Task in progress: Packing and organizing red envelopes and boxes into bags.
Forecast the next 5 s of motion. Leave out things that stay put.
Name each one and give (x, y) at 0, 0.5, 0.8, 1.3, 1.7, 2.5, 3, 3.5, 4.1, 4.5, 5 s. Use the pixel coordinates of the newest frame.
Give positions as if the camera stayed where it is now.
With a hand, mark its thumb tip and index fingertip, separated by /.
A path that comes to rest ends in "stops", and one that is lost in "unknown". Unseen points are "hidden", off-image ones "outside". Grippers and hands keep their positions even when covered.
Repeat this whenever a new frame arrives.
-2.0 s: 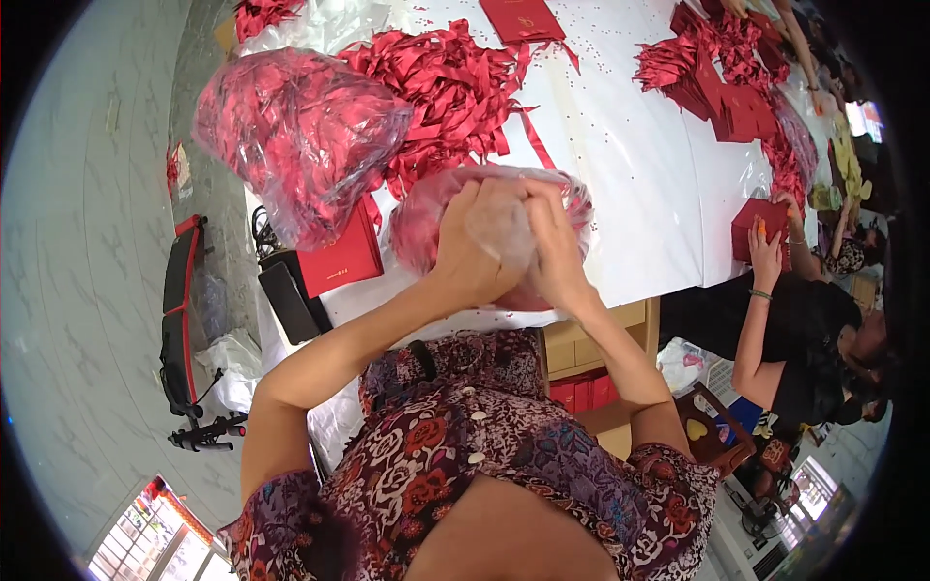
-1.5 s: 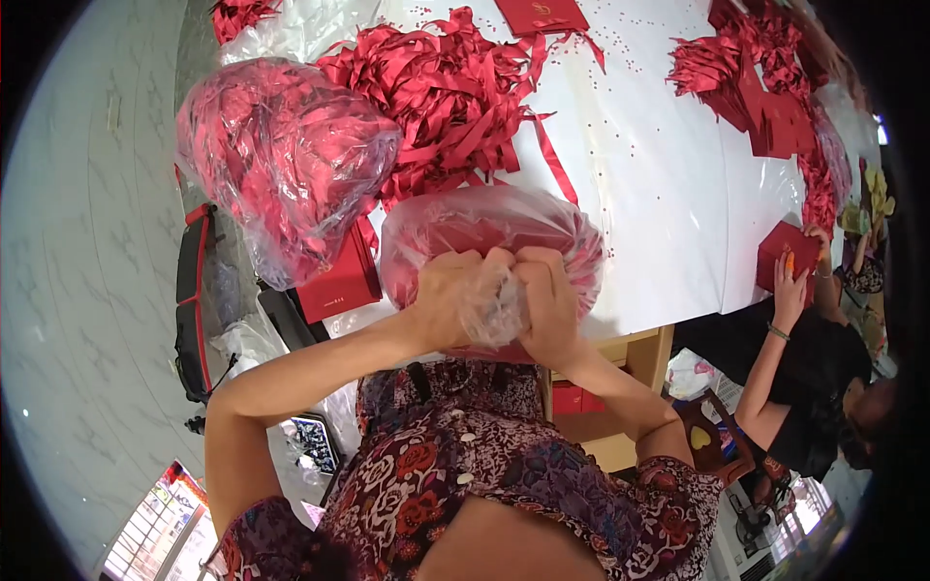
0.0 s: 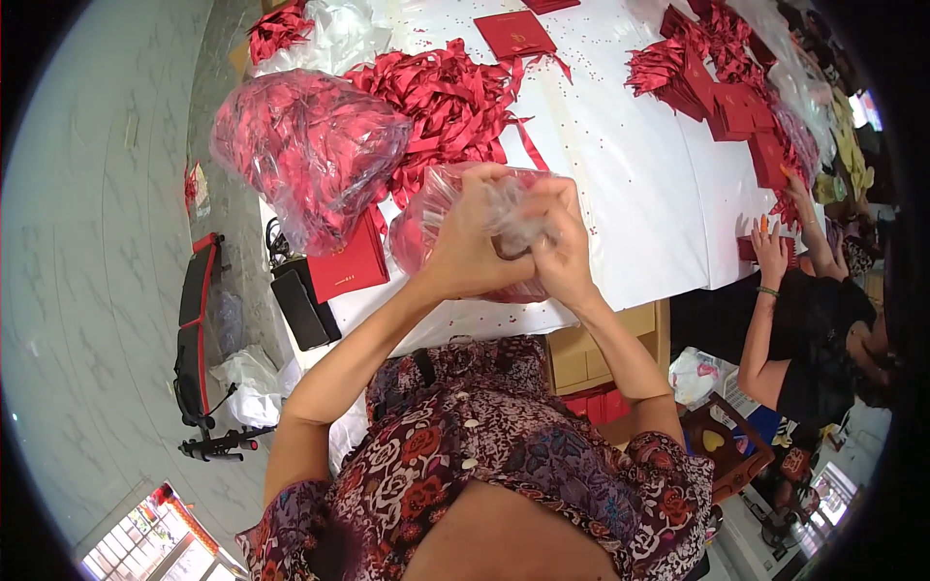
left hand: (530, 253)/(515, 186) (547, 243)/(526, 183) (539, 239)/(536, 204) (531, 238)/(539, 209) (527, 227)/(539, 206) (517, 228)/(537, 215) (513, 236)/(516, 220) (500, 242)/(515, 224) (496, 235)/(516, 214) (495, 234)/(514, 212) (504, 241)/(524, 222)
right hand: (534, 219)/(526, 211) (529, 249)/(518, 238) (510, 250)/(509, 245) (537, 227)/(518, 215) (543, 208)/(528, 198) (515, 253)/(521, 235) (536, 239)/(523, 205) (531, 237)/(531, 221) (535, 250)/(537, 229) (526, 227)/(533, 213) (534, 214)/(519, 208)

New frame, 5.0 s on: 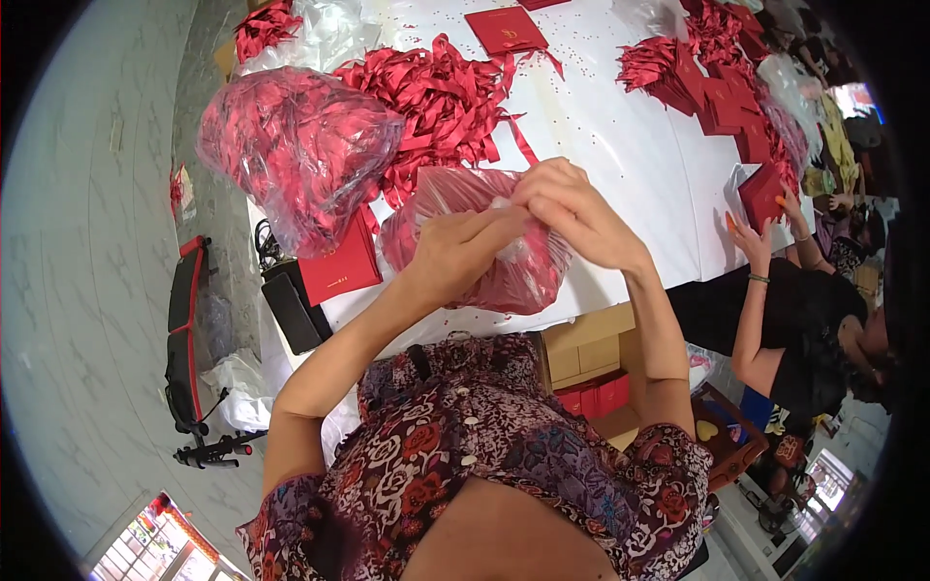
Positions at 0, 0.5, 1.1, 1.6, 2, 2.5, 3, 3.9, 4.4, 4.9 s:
clear plastic bag of folded red paper gift bags: (478, 238) (479, 235) (482, 234) (457, 253) (447, 257) (445, 257) (446, 258) (450, 256) (449, 258) (448, 267)
left hand: (502, 239)/(522, 220) (486, 232)/(511, 222) (463, 267)/(482, 253) (429, 253)/(440, 247) (429, 248)/(436, 246) (441, 251)/(445, 244) (455, 272)/(462, 251) (437, 310)/(443, 305) (444, 296)/(452, 292) (474, 265)/(471, 267)
right hand: (532, 212)/(516, 205) (529, 197)/(527, 193) (540, 172)/(540, 169) (539, 270)/(547, 268) (507, 257)/(505, 264) (459, 265)/(463, 249) (473, 262)/(468, 254) (492, 284)/(487, 275) (494, 285)/(490, 275) (499, 290)/(499, 279)

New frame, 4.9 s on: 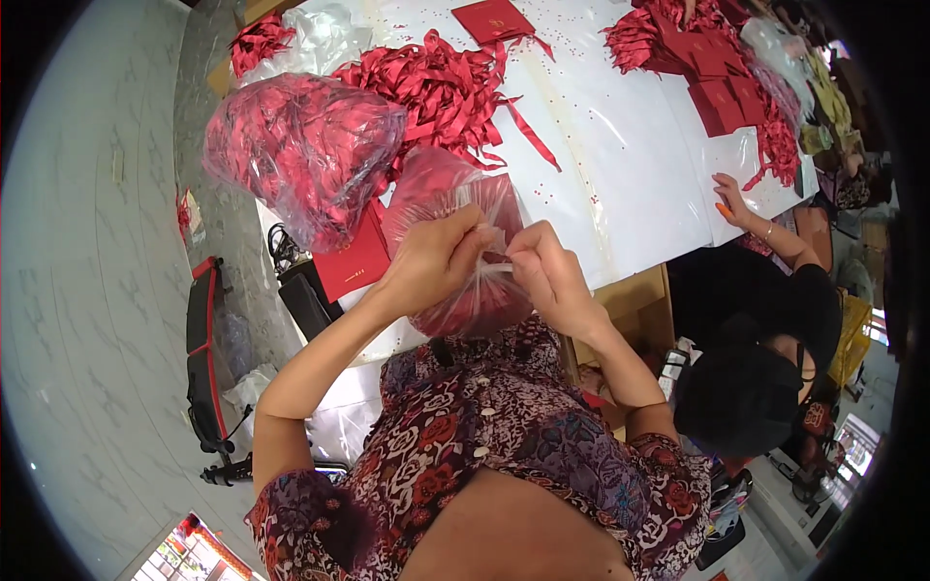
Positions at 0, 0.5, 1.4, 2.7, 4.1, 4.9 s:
left hand: (486, 235)/(483, 239) (488, 255)/(494, 250) (495, 226)/(487, 246) (490, 246)/(508, 250) (473, 266)/(486, 251) (474, 275)/(490, 255)
right hand: (514, 257)/(512, 247) (492, 217)/(491, 216) (510, 243)/(518, 237) (500, 270)/(504, 271) (502, 251)/(489, 237) (521, 251)/(520, 242)

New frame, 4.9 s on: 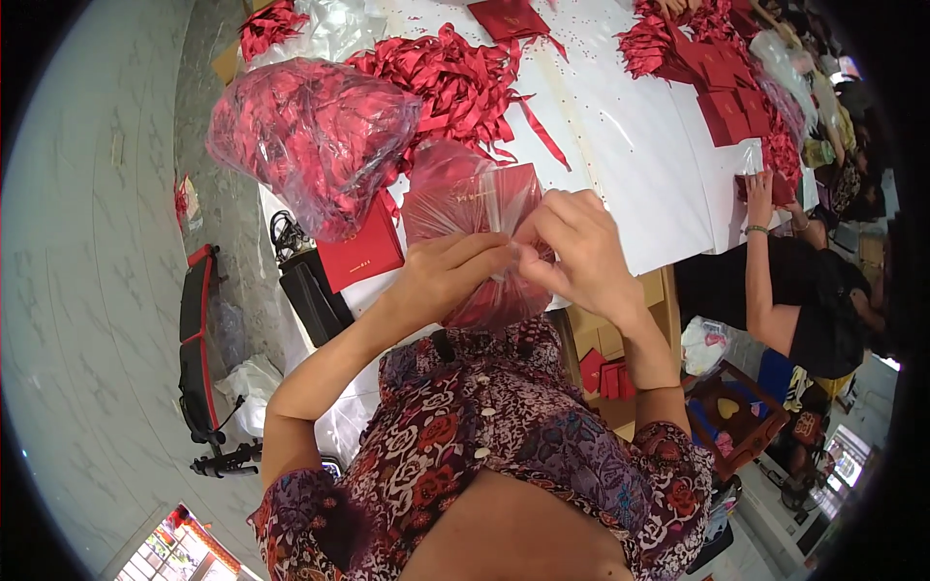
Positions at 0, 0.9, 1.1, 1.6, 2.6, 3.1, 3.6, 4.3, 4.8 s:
clear plastic bag of folded red paper gift bags: (475, 232) (480, 239) (485, 233) (499, 223) (507, 221) (497, 224) stops
left hand: (486, 270)/(503, 250) (404, 237)/(406, 208) (395, 212)/(396, 185) (423, 203)/(408, 200) (432, 204)/(458, 208) (416, 179)/(432, 171) (406, 159)/(424, 148) (427, 151)/(444, 148) (419, 209)/(437, 203)
right hand: (535, 247)/(535, 238) (553, 222)/(546, 201) (549, 228)/(538, 212) (559, 177)/(526, 180) (579, 179)/(553, 171) (574, 156)/(547, 149) (592, 163)/(574, 154) (565, 149)/(548, 143) (578, 218)/(570, 198)

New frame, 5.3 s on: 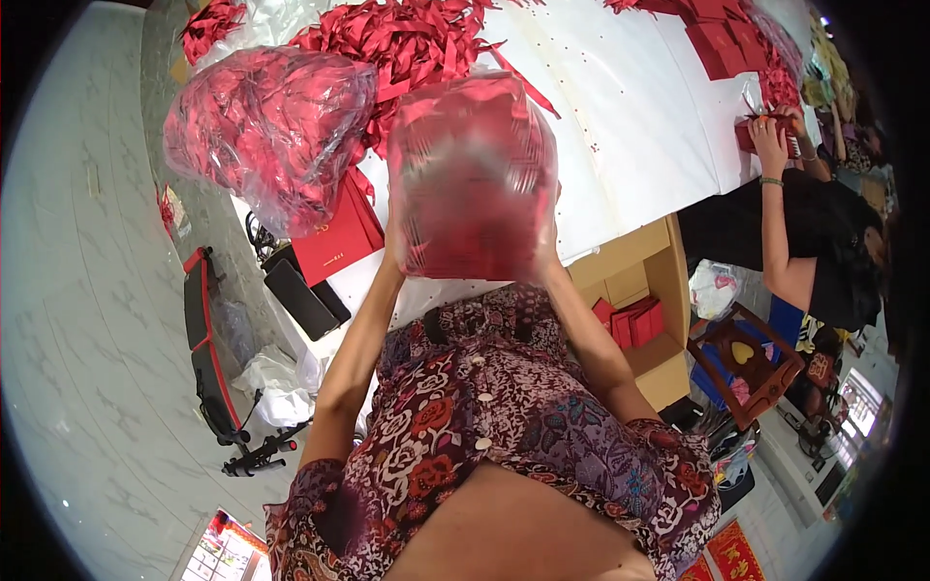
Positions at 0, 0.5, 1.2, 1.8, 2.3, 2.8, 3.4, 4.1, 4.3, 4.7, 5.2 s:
left hand: (396, 189)/(412, 181) (384, 190)/(396, 180) (362, 155)/(373, 135) (384, 137)/(395, 126) unknown
right hand: (552, 176)/(541, 162) (539, 228)/(549, 183) (600, 129)/(583, 114) (563, 109)/(538, 98) (552, 151)/(553, 122) (569, 165)/(552, 147) (574, 207)/(567, 176) (530, 205)/(549, 167) (526, 207)/(546, 165) (556, 174)/(558, 144) (575, 114)/(556, 100)

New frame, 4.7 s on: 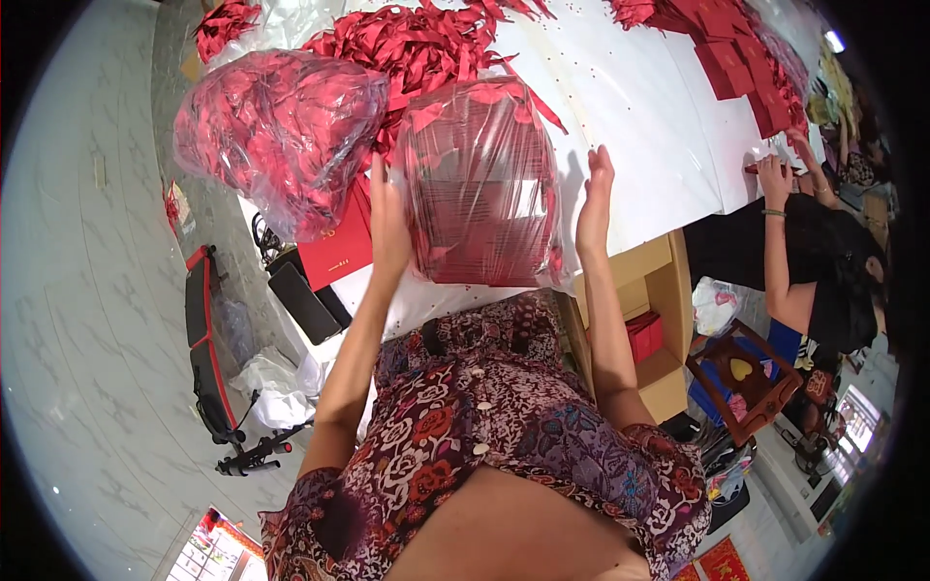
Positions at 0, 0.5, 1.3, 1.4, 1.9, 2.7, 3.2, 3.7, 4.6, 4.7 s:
clear plastic bag of folded red paper gift bags: (480, 183) (480, 188) (484, 192) (488, 190) (495, 179) (448, 205) (469, 208) (448, 207) (451, 201) (454, 201)
left hand: (404, 184)/(387, 159) (387, 147)/(404, 132) (413, 152)/(426, 150) (419, 153)/(428, 147) (392, 180)/(412, 151) (371, 200)/(405, 192) (414, 165)/(446, 168) (375, 202)/(405, 190) (363, 198)/(380, 190) (351, 195)/(380, 177)
right hand: (561, 189)/(564, 160) (582, 130)/(564, 116) (550, 154)/(532, 159) (559, 157)/(532, 161) (575, 225)/(574, 212) (439, 281)/(469, 220) (533, 185)/(547, 157) (524, 200)/(522, 187) (515, 147)/(495, 133) (551, 160)/(533, 142)

